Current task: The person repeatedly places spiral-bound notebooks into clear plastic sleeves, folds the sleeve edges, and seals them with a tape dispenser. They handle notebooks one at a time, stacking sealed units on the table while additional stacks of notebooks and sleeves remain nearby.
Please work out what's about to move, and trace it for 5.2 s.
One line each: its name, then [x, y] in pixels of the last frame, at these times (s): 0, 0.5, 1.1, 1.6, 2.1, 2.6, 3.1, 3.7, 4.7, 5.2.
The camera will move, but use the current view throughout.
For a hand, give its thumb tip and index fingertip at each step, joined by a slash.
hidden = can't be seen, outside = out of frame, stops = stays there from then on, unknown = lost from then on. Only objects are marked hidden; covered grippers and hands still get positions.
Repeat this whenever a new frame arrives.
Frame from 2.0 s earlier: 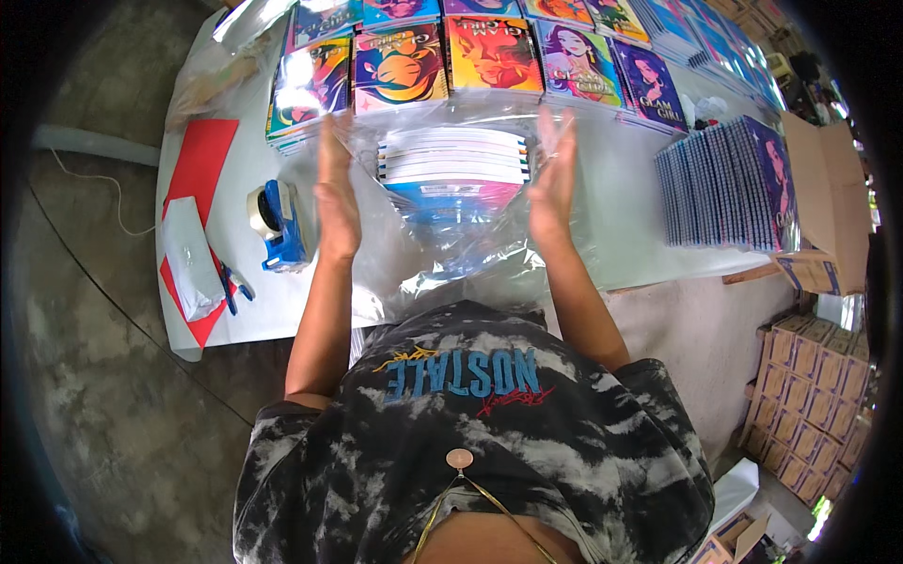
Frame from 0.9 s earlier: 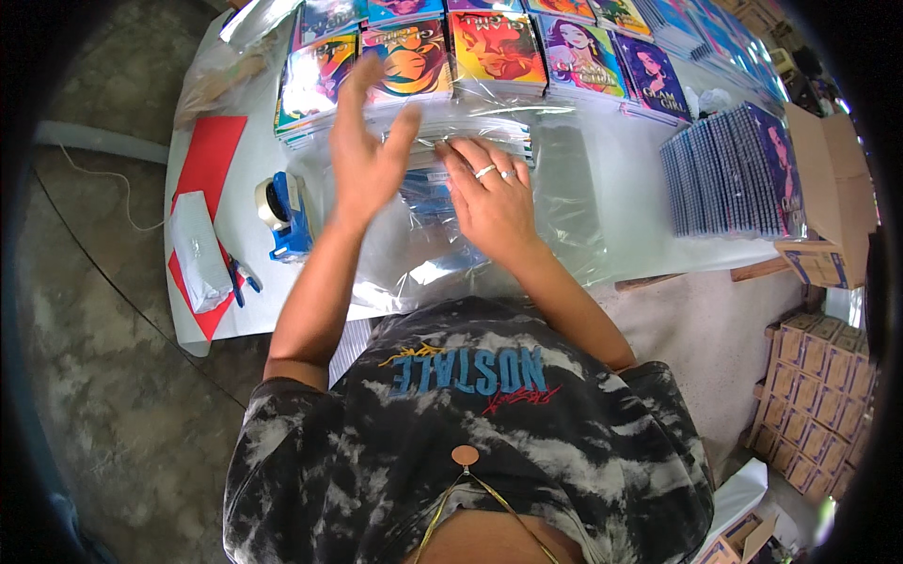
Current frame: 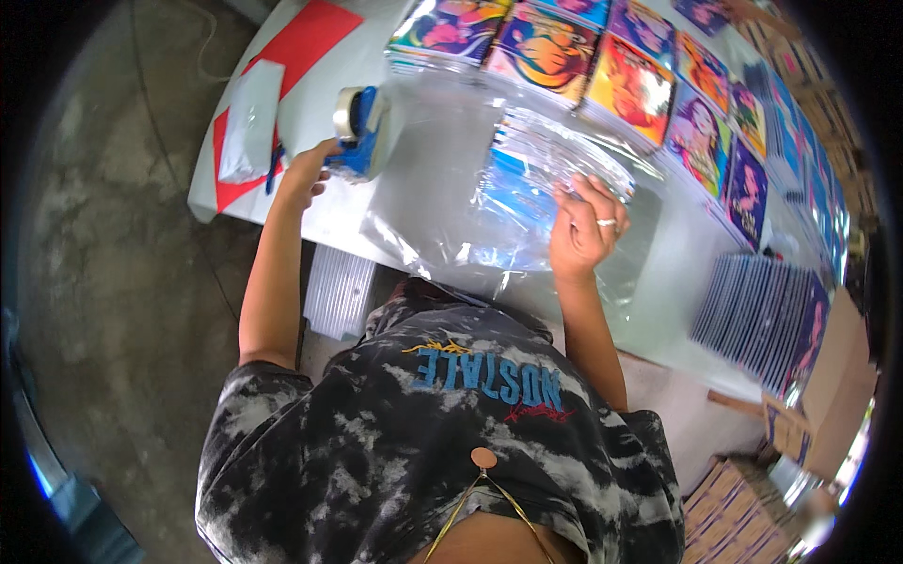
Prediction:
bundle of spiral notebooks: [550, 176] [543, 177] [540, 177] [507, 139] [531, 170] [521, 152] [523, 168] [545, 152] [557, 151] [540, 159]
clear plastic wrap: [550, 176] [544, 177] [540, 177] [480, 160] [548, 159] [520, 152] [532, 136] [541, 163] [557, 151] [546, 131]
left hand: [332, 140]/[336, 150] [300, 168]/[304, 172] [520, 220]/[499, 240] [454, 155]/[472, 136] [507, 83]/[487, 74] [452, 156]/[440, 121] [377, 44]/[402, 38] [506, 145]/[496, 99] [569, 193]/[561, 121] [567, 72]/[578, 71]
right hand: [556, 191]/[559, 199] [559, 190]/[557, 206] [550, 208]/[557, 144] [571, 213]/[622, 149] [740, 83]/[706, 81] [470, 174]/[481, 132] [629, 133]/[634, 118] [555, 174]/[615, 149] [545, 184]/[566, 151] [537, 179]/[545, 148]

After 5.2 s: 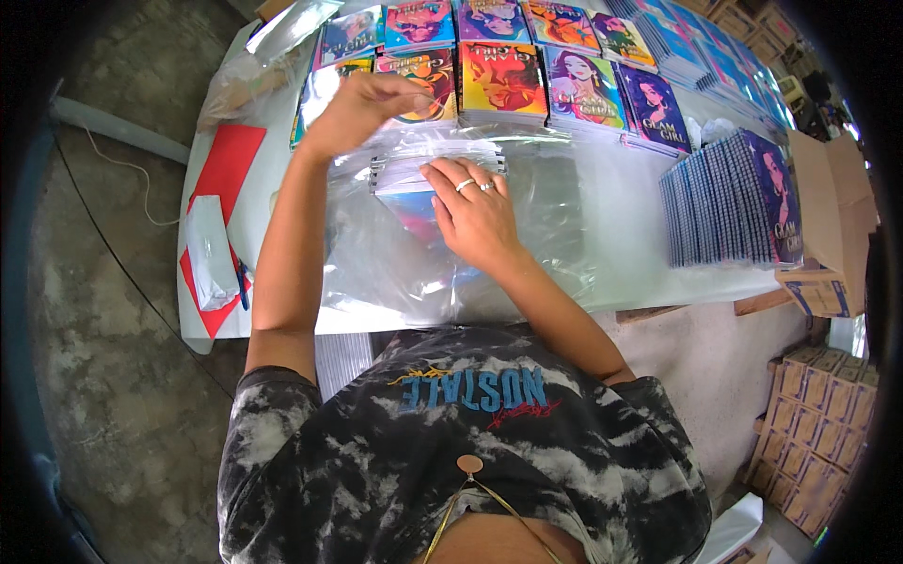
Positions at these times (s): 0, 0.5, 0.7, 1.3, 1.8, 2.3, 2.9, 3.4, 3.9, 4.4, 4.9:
bundle of spiral notebooks: [430, 183] [437, 190] [434, 181] [434, 194] [437, 186] [434, 197] [761, 205] [793, 192] [791, 193] [785, 186] [785, 186]
clear plastic wrap: [423, 158] [437, 190] [435, 189] [435, 205] [441, 206] [433, 207] [760, 204] [793, 192] [784, 188] hidden hidden
clear plastic sheet: [423, 261] [423, 261] [423, 261] [423, 261] [423, 261] [423, 261] [423, 261] [423, 261] [423, 261] [469, 225] [454, 214]
left hand: [412, 102]/[425, 95] [430, 200]/[441, 192] [430, 222]/[443, 222] [281, 250]/[297, 250] [408, 188]/[427, 214] [427, 225]/[410, 246] [656, 127]/[706, 83] [764, 119]/[758, 92] [749, 97]/[741, 99] [381, 219]/[367, 207] [345, 193]/[318, 182]
right hand: [438, 201]/[430, 172] [452, 197]/[470, 161] [453, 191]/[443, 175] [453, 194]/[448, 198] [450, 200]/[448, 204] [450, 222]/[429, 186] [780, 265]/[851, 231] [811, 275]/[824, 266] [821, 260]/[812, 240] [555, 272]/[576, 245] [565, 268]/[585, 244]

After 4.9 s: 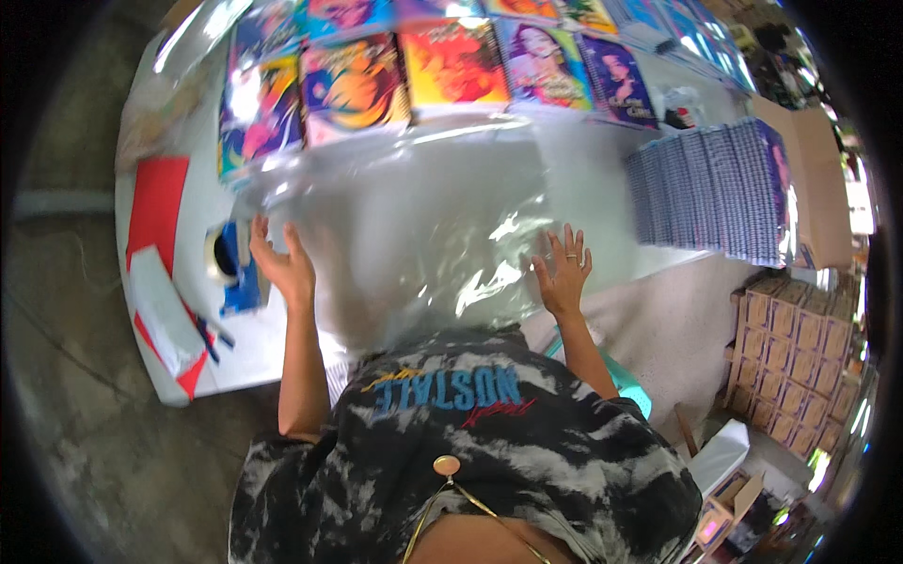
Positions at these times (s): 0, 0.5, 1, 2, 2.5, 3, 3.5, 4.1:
clear plastic sheet: [416, 233] [528, 118] stops
dark purple spiral notebook: [618, 80] [608, 75] [437, 192] [427, 175] [422, 166] stops
notebook with orange-faced girl cover: [353, 87] [342, 86] [293, 71] [382, 227] [382, 227] hidden hidden hidden
red and yellow spiral notebook: [453, 63] [453, 63] [453, 63] [432, 172] [432, 226] hidden hidden hidden
multicolored spiral notebook: [261, 113] [261, 113] [257, 117] [247, 128] [289, 50] [413, 260] hidden hidden
green and purple spiral notebook: [543, 63] [543, 63] [543, 63] [543, 63] [541, 61] [437, 190] [422, 255] [421, 252]
left hand: [289, 225]/[257, 218] [389, 93]/[346, 72] [287, 138]/[284, 127] [292, 133]/[251, 132] [257, 99]/[264, 91] [303, 189]/[292, 158] [416, 246]/[420, 209] [242, 41]/[213, 52]
right hand: [534, 259]/[552, 232] [590, 95]/[602, 89] [476, 207]/[466, 207] [454, 239]/[437, 232] [526, 104]/[521, 73] [528, 155]/[524, 143] [444, 231]/[436, 205] [408, 18]/outside

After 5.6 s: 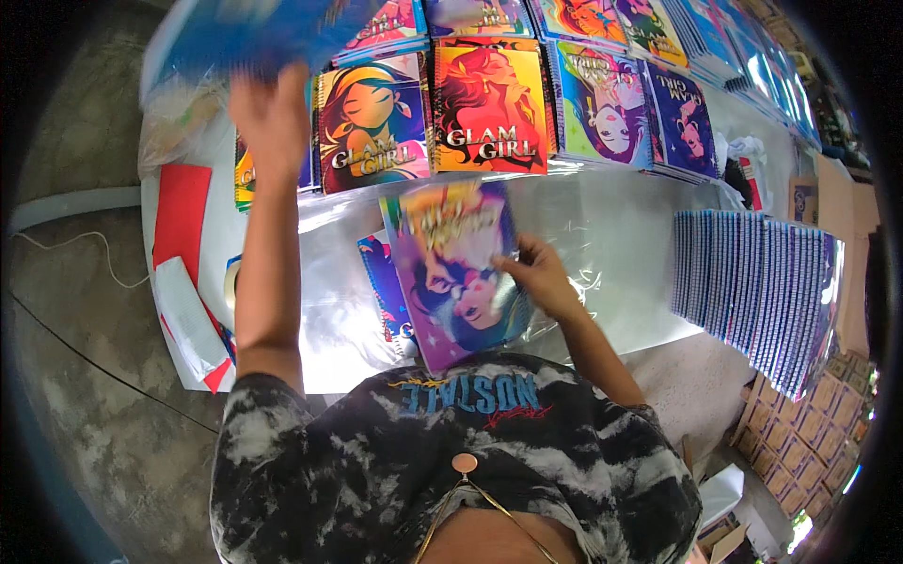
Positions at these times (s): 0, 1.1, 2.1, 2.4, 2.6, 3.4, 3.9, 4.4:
blue and pink spiral notebook: [261, 35] [450, 279] hidden hidden hidden hidden hidden hidden
orange spiral notebook: [578, 20] [550, 7] [449, 272] [437, 276] [431, 278] [472, 358] hidden hidden
yellow notebook with blue-pink back: [649, 28] [649, 28] [649, 28] [649, 28] [639, 17] [418, 272] [426, 278] hidden
stack of notebooks with blue-pink cover: hidden hidden hidden hidden hidden hidden [439, 286] [436, 316]
left hand: [303, 63]/[306, 50] [413, 221]/[421, 210] [456, 288]/[448, 245] unknown
right hand: [502, 260]/[504, 248] [579, 2]/outside [495, 306]/[498, 284] [618, 67]/[614, 61] [619, 39]/[633, 27] [523, 265]/[535, 235] [456, 290]/[465, 260] [462, 358]/[502, 269]

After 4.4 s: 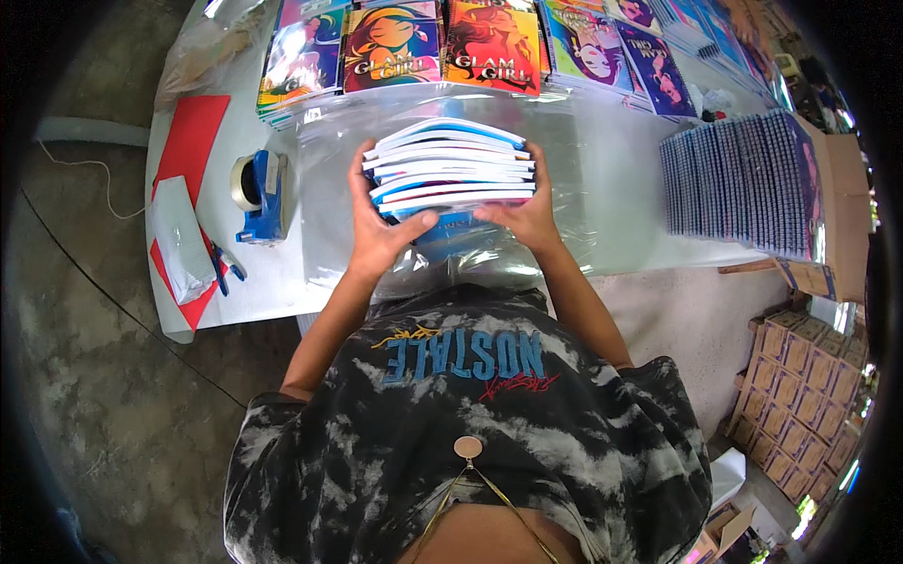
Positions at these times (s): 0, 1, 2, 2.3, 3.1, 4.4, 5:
clear plastic sheet: [444, 233] [444, 233] [444, 233] [448, 198] [452, 206] [445, 197] [463, 185]
stack of notebooks with blue-pink cover: [450, 172] [465, 208] [440, 175] [442, 176] [442, 176] [442, 176] [437, 190]
left hand: [440, 219]/[364, 142] [443, 252]/[402, 177] [411, 196]/[384, 209] [340, 190]/[322, 187] [351, 239]/[347, 238] [398, 179]/[397, 192] [393, 142]/[398, 109]
right hand: [474, 217]/[512, 139] [501, 242]/[516, 161] [474, 182]/[500, 211] [558, 195]/[569, 191] [550, 250]/[548, 235] [493, 160]/[490, 172] [432, 193]/[444, 198]

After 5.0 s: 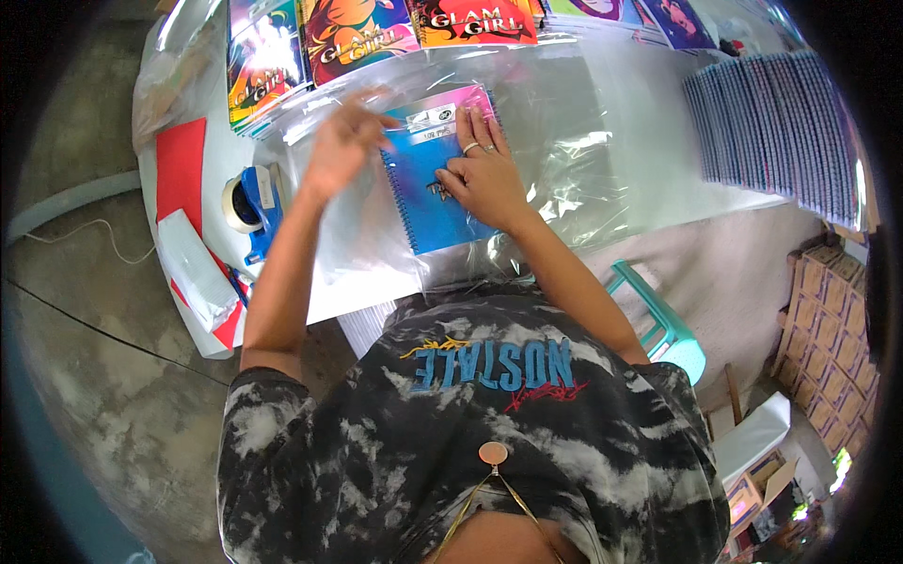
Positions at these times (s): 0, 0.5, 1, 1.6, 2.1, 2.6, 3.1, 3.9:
clear plastic sheet: [466, 176] [472, 177] [476, 173] [450, 172] [448, 185] [435, 188] [439, 189] [451, 193]
stack of notebooks with blue-pink cover: [444, 169] [438, 168] [443, 166] [452, 169] [464, 162] [462, 160] [458, 163] [452, 166]
left hand: [383, 129]/[381, 91] [408, 94]/[389, 92] [441, 30]/[429, 30] [443, 157]/[432, 116] [450, 268]/[443, 234] [266, 228]/[275, 233] [219, 253]/[228, 253] [401, 170]/[401, 155]
right hand: [439, 175]/[454, 176] [443, 176]/[452, 173] [441, 176]/[451, 177] [443, 175]/[452, 175] [461, 182]/[476, 185] [468, 177]/[437, 118] [467, 170]/[435, 106] [498, 184]/[516, 118]

